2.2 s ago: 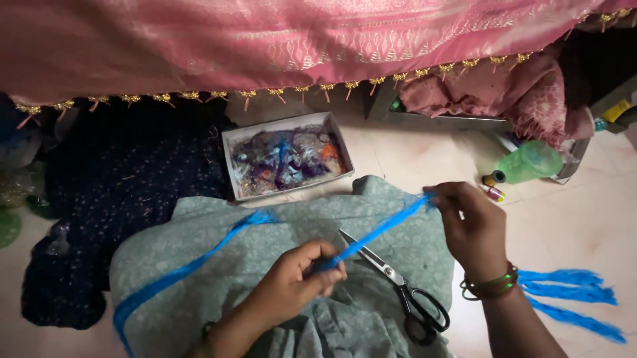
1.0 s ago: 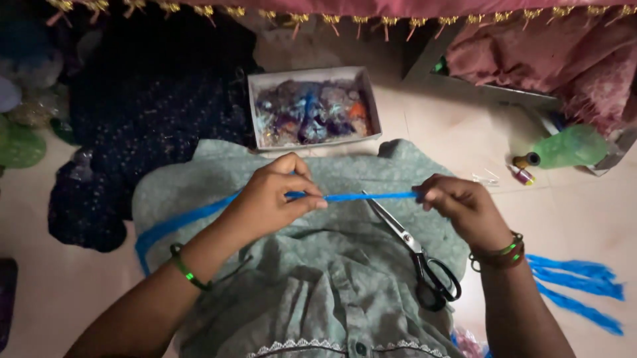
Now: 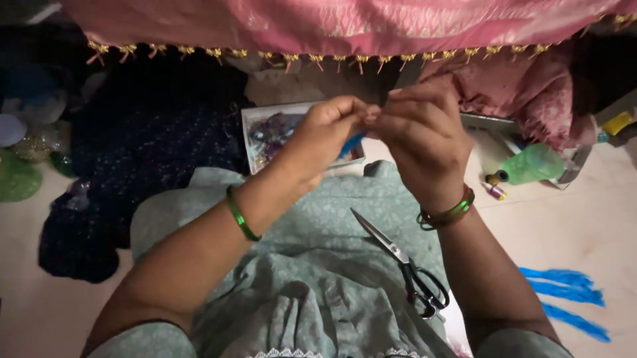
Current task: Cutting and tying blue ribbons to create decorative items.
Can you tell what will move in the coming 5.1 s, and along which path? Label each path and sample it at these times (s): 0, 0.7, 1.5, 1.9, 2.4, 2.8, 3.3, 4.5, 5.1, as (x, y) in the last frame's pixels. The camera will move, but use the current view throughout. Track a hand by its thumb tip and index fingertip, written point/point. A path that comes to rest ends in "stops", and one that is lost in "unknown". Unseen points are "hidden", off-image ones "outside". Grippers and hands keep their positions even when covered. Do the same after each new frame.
short blue thread strand: (350, 145) (430, 176) (545, 278) (584, 313) stops
large blue thread bundle: hidden (460, 357) (460, 357) (460, 357) outside outside outside (549, 236) (478, 207)
left hand: (369, 111)/(373, 120) (379, 197)/(377, 213) (313, 172)/(312, 182) (295, 166)/(291, 176) (352, 190)/(349, 197) (346, 191)/(344, 197) (355, 189)/(353, 194) (417, 240)/(423, 228) (398, 220)/(401, 200)
right hand: (377, 129)/(382, 112) (547, 89)/(530, 95) (540, 317)/(534, 313) outside outside/(416, 354) outside outside (477, 293)/(477, 283) (405, 276)/(417, 243)

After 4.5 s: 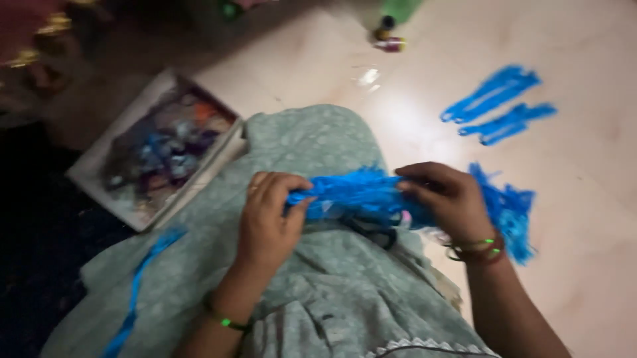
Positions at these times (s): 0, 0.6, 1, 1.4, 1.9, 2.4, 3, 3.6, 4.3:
large blue thread bundle: (353, 197) (242, 233) (153, 262) (152, 247) (60, 276) (59, 288) (150, 260) (118, 337) outside
small teal thread scrap: hidden hidden (323, 190) (328, 174) (344, 157) (387, 137) (428, 225) stops
left hand: (308, 197)/(301, 185) (272, 198)/(256, 178) (142, 211)/(156, 197) (139, 214)/(156, 204) (3, 284)/(41, 268) outside/(4, 245) (245, 223)/(237, 199) (250, 257)/(234, 241) (226, 292)/(200, 265)
right hand: (403, 188)/(399, 176) (330, 227)/(320, 187) (349, 168)/(336, 158) (362, 162)/(347, 149) (395, 141)/(390, 142) (420, 144)/(414, 145) (423, 193)/(423, 174) (283, 200)/(266, 187) (241, 264)/(218, 257)

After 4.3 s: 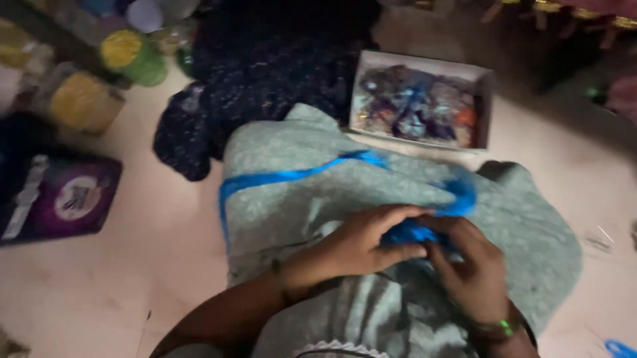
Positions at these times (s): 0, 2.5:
large blue thread bundle: (423, 227) (433, 180)
left hand: (421, 249)/(424, 212) (424, 157)/(434, 154)
right hand: (431, 242)/(429, 219) outside

